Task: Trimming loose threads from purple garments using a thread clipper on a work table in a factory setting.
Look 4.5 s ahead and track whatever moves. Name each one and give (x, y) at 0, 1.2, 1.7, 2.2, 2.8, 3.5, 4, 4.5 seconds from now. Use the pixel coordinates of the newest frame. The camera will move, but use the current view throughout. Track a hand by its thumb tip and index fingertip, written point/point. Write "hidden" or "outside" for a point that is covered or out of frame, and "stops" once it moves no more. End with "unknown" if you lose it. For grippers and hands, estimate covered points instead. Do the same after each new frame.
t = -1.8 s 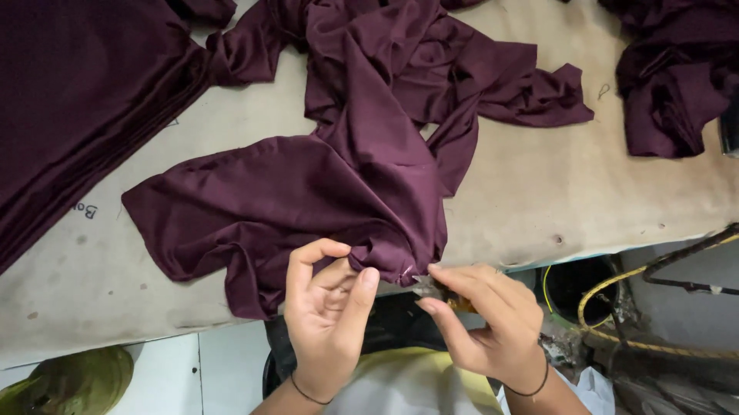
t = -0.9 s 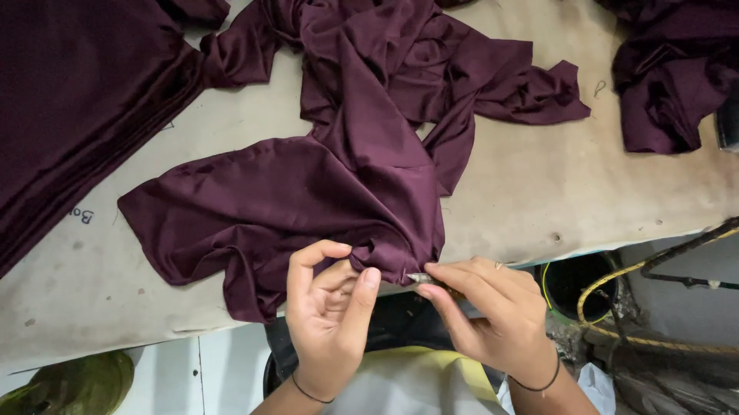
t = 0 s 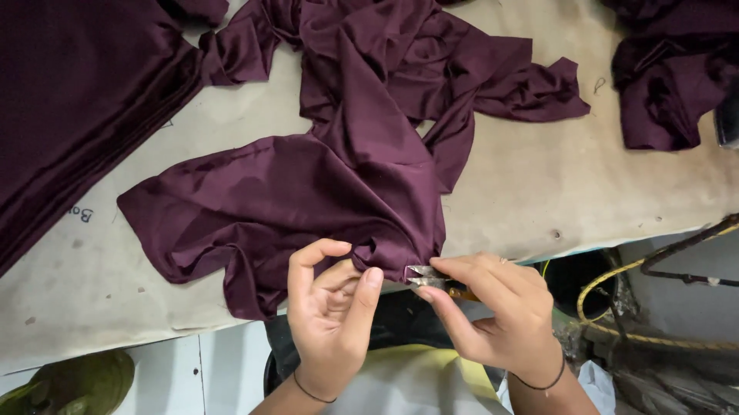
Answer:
yellow-handled thread clipper: (447, 285) (483, 273) (473, 222) (419, 247) (454, 260) (467, 262) (484, 290) (456, 296)
left hand: (376, 275)/(349, 254) (378, 270)/(370, 252) (342, 222)/(343, 235) (307, 260)/(312, 250) (257, 270)/(244, 280) (374, 281)/(397, 288) (377, 270)/(393, 280) (383, 270)/(393, 271)
right hand: (422, 285)/(436, 269) (417, 304)/(448, 233) (456, 198)/(457, 189) (387, 241)/(415, 248) (444, 247)/(450, 232) (457, 244)/(467, 239) (436, 276)/(439, 256) (410, 281)/(415, 278)

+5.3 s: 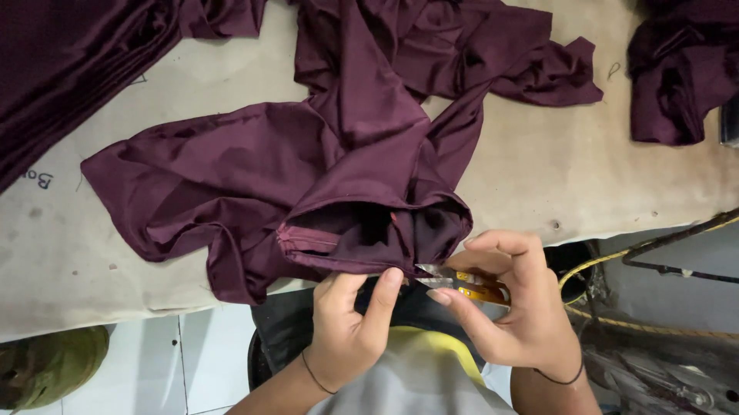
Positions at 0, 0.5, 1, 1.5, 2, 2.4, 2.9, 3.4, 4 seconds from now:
yellow-handled thread clipper: (463, 284) (466, 285) (463, 288) (464, 287) (469, 289) (465, 288) (470, 286) (468, 249) (500, 251)
left hand: (392, 275)/(399, 264) (397, 277)/(403, 265) (395, 279)/(403, 286) (394, 279)/(407, 294) (393, 280)/(402, 290) (398, 283)/(404, 290) (398, 280)/(404, 289) (407, 313)/(397, 332) (372, 249)/(380, 228)
right hand: (439, 295)/(476, 248) (440, 297)/(459, 261) (439, 305)/(441, 270) (441, 300)/(440, 277) (443, 308)/(443, 275) (438, 302)/(440, 279) (445, 296)/(447, 278) (442, 245)/(452, 240) (478, 239)/(471, 240)

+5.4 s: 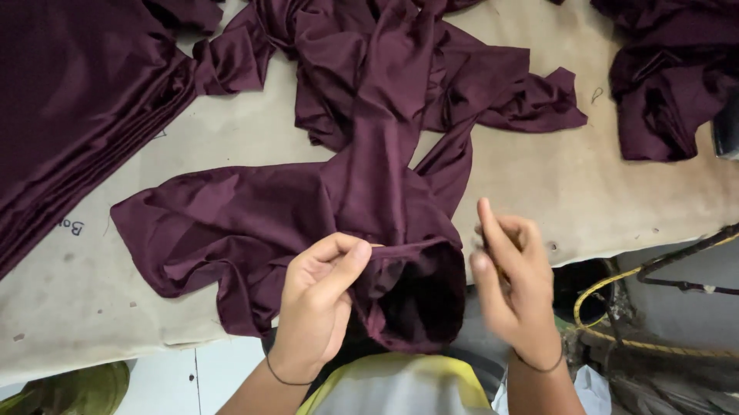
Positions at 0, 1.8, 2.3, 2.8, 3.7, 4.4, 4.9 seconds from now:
yellow-handled thread clipper: (487, 248) (487, 282) (495, 272) (504, 275) (510, 260) (490, 157) (387, 195)
purple satin garment: (318, 225) (314, 232) (320, 237) (323, 239) (332, 232) (303, 242) (282, 237)
left hand: (368, 250)/(378, 254) (455, 324)/(455, 303) (508, 362)/(510, 359) outside (417, 275)/(421, 268) (165, 281)/(163, 251) (340, 214)/(340, 190)
right hand: (475, 254)/(484, 206) (454, 276)/(445, 269) (451, 262)/(448, 262) (457, 263)/(457, 263) (454, 276)/(460, 221) (458, 141)/(475, 184) (397, 179)/(368, 166)

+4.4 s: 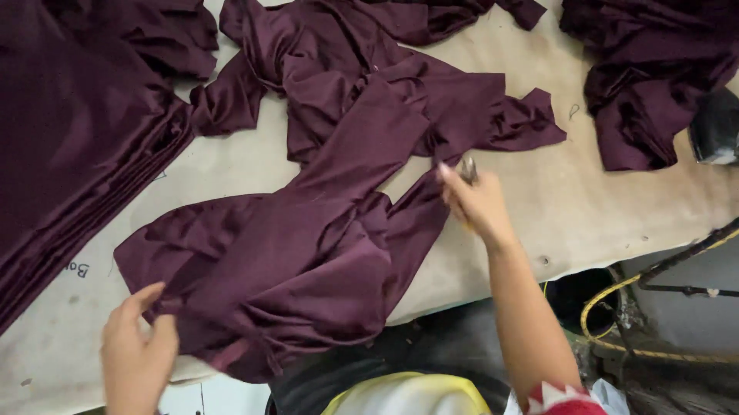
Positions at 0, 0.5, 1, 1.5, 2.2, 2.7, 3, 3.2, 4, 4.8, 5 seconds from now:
yellow-handled thread clipper: (469, 179) (372, 221) (419, 280) (416, 271) (411, 276) (429, 283) (443, 272) (423, 288) (438, 305) (438, 306) (440, 262)
purple satin garment: (294, 271) (273, 268) (291, 274) (270, 270) (261, 274) (266, 272) stops
left hand: (162, 317)/(161, 287) (325, 243)/(328, 219) (296, 247)/(297, 244) (291, 255)/(305, 291) (367, 293)/(362, 278) (376, 293)/(369, 296) (372, 296)/(365, 299) (368, 291)/(361, 296) (384, 301)/(378, 307) (382, 302)/(375, 307) (350, 301)/(348, 301)
right hand: (438, 166)/(457, 205) (382, 205)/(352, 196) (397, 262)/(376, 261) (393, 275)/(382, 254) (386, 271)/(387, 285) (387, 285)/(390, 267) (420, 261)/(408, 261) (428, 292)/(410, 247) (408, 299)/(410, 291) (403, 300)/(407, 291) (451, 244)/(442, 235)

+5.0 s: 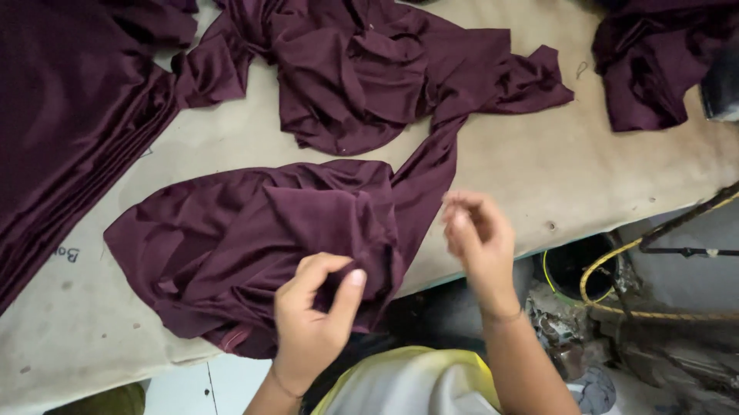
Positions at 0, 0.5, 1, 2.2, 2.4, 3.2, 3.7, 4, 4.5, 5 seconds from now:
yellow-handled thread clipper: (446, 230) (444, 163) (405, 279) (450, 264) (450, 265) (467, 264) (435, 270) (439, 274) (454, 274) (488, 250)
left hand: (355, 273)/(353, 273) (210, 249)/(140, 235) (372, 231)/(376, 222) (345, 250)/(355, 239) (377, 267)/(366, 210) (412, 272)/(401, 270) (405, 268)/(395, 266) (415, 273)/(402, 272) (418, 272)/(406, 271) (414, 274)/(408, 233)
right hand: (457, 211)/(447, 202) (421, 160)/(432, 164) (413, 268)/(393, 258) (436, 248)/(438, 267) (433, 252)/(431, 268) (423, 265)/(425, 262) (438, 271)/(423, 230) (436, 275)/(425, 257) (448, 260)/(438, 255) (457, 248)/(459, 254)

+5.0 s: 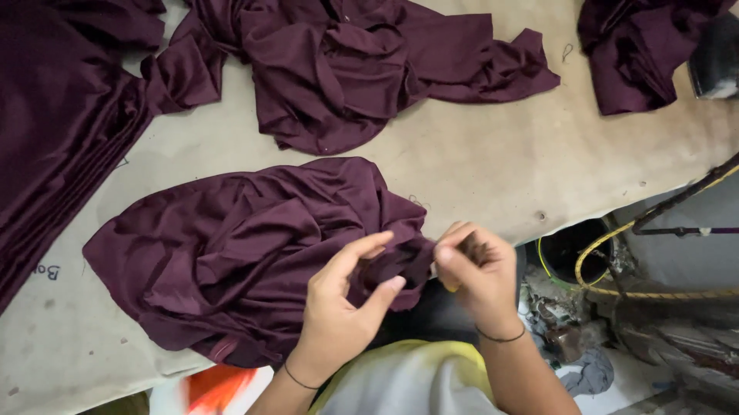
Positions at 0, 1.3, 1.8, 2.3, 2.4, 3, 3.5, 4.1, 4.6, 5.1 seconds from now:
yellow-handled thread clipper: (471, 250) (458, 209) (422, 75) (671, 17) (583, 128) (499, 169) (530, 151) (451, 8) (384, 45) (407, 39)
purple satin garment: (259, 257) (272, 257) (291, 209) (288, 19) (315, 115) (357, 164) (359, 155) (362, 130) (346, 114) (354, 113)
left hand: (396, 279)/(388, 237) (121, 316)/(112, 316) (52, 165)/(37, 163) outside/(25, 202) (76, 244)/(91, 243) (215, 218)/(163, 204) (308, 121)/(303, 118) (331, 91)/(325, 89) (320, 72)/(328, 72) (307, 86)/(323, 47)
right hand: (440, 249)/(443, 255) (427, 202)/(430, 177) (400, 90)/(404, 86) (622, 20)/(637, 7) (559, 139)/(561, 119) (471, 159)/(495, 141) (498, 144)/(528, 117) (431, 1)/outside (345, 63)/(332, 26) (370, 54)/(367, 53)

